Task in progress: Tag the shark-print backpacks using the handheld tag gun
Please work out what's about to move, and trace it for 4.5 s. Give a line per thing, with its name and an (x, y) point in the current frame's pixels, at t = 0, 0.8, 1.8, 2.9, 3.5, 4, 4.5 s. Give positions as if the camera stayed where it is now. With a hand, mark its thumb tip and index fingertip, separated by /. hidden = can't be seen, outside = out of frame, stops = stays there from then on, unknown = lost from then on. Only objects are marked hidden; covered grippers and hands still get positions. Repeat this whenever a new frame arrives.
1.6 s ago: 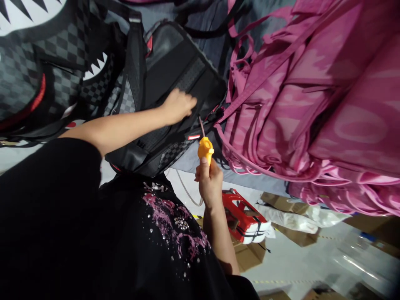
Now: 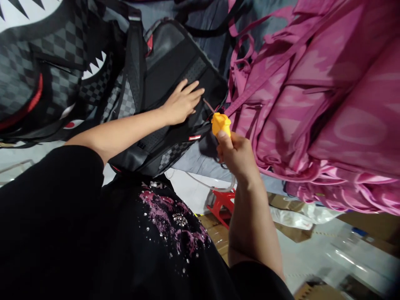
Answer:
yellow handheld gun with thin nozzle: (221, 125) (210, 134) (199, 143) hidden (203, 153) (203, 161) (213, 161)
left hand: (191, 112)/(202, 100) (187, 162)/(187, 136) (184, 155)/(182, 134) (190, 166)/(193, 149) (189, 178)/(188, 161) (177, 160)/(181, 159) (184, 136)/(178, 130)
right hand: (221, 128)/(220, 144) (210, 139)/(215, 141) (203, 148)/(207, 146) unknown

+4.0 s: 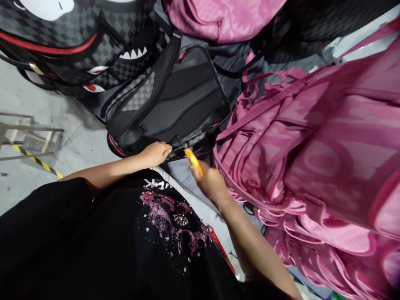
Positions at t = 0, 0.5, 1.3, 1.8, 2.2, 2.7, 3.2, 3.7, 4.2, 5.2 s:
yellow handheld gun with thin nozzle: (192, 158) (201, 161) (199, 157) (206, 145) (203, 151) (217, 152) (216, 154) (221, 147) (201, 149) hidden
left hand: (170, 148)/(173, 151) (183, 134)/(180, 127) (180, 134)/(177, 130) (186, 122)/(182, 121) (199, 117)/(197, 119) (199, 119)/(199, 123) unknown
right hand: (195, 163)/(198, 161) (197, 167)/(195, 169) (195, 164)/(192, 170) (201, 152)/(196, 161) (202, 156)/(198, 166) (213, 158)/(207, 168) (213, 155)/(210, 167) (218, 152)/(221, 167) (199, 153)/(204, 165) unknown

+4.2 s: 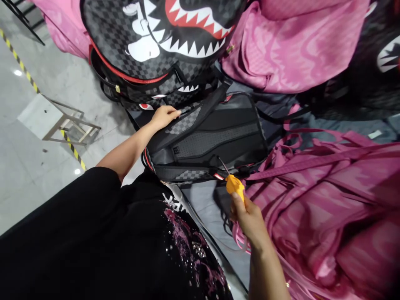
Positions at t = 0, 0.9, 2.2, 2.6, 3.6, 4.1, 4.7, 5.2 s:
yellow handheld gun with thin nozzle: (235, 187) hidden (281, 207) (289, 223) (257, 214) (230, 208) (223, 179) (239, 145)
left hand: (179, 113)/(178, 117) (168, 136)/(173, 132) unknown

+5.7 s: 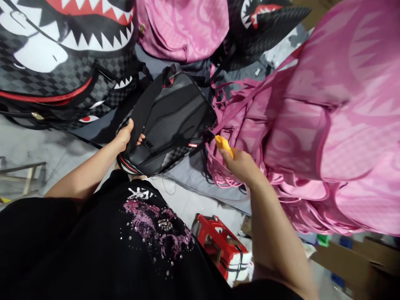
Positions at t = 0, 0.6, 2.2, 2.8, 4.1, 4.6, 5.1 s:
yellow handheld gun with thin nozzle: (223, 146) (175, 162) (219, 194) (198, 153) (181, 183) (155, 198) (159, 183)
left hand: (129, 118)/(143, 130) (125, 117)/(144, 131) (167, 161)/(169, 151) (163, 169)/(168, 158) (201, 123)/(211, 106) (138, 119)/(139, 119) (131, 127)/(136, 134)
right hand: (209, 156)/(215, 166) (181, 155)/(190, 163) (209, 200)/(207, 208) (192, 157)/(190, 163) (174, 187)/(171, 185) (151, 203)/(155, 203) (153, 186)/(160, 183)

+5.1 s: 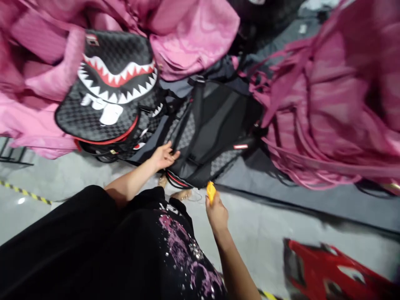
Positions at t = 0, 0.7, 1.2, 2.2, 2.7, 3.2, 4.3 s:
yellow handheld gun with thin nozzle: (211, 192) (212, 197) (211, 208) (194, 220) (196, 214) (206, 233) hidden
black checkered shark backpack with red lining: (209, 133) (208, 134) (208, 133) (213, 138) (210, 143) (210, 135) (235, 135)
left hand: (170, 140)/(175, 145) (165, 139)/(180, 146) (167, 137)/(177, 148) (200, 182)/(212, 173) (188, 195)/(183, 197) (181, 177)/(195, 156) (260, 174)/(247, 168)
right hand: (205, 195)/(213, 191) (207, 203)/(213, 200) (204, 214)/(206, 212) (191, 225)/(189, 220) (192, 223)/(192, 216) (199, 243)/(202, 235) unknown

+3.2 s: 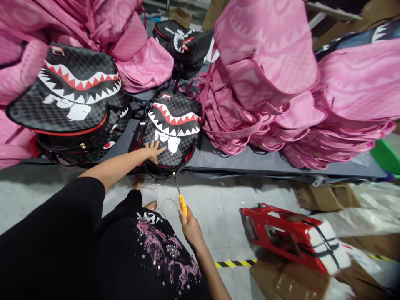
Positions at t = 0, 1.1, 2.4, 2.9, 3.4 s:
yellow handheld gun with thin nozzle: (183, 204) hidden (194, 138) (185, 136) hidden
black checkered shark backpack with red lining: (172, 131) (186, 119) (169, 119) (171, 114) (178, 114)
left hand: (156, 166)/(164, 148) (200, 133)/(193, 132) (165, 97)/(161, 102) (173, 103)/(170, 109) (174, 104)/(172, 105)

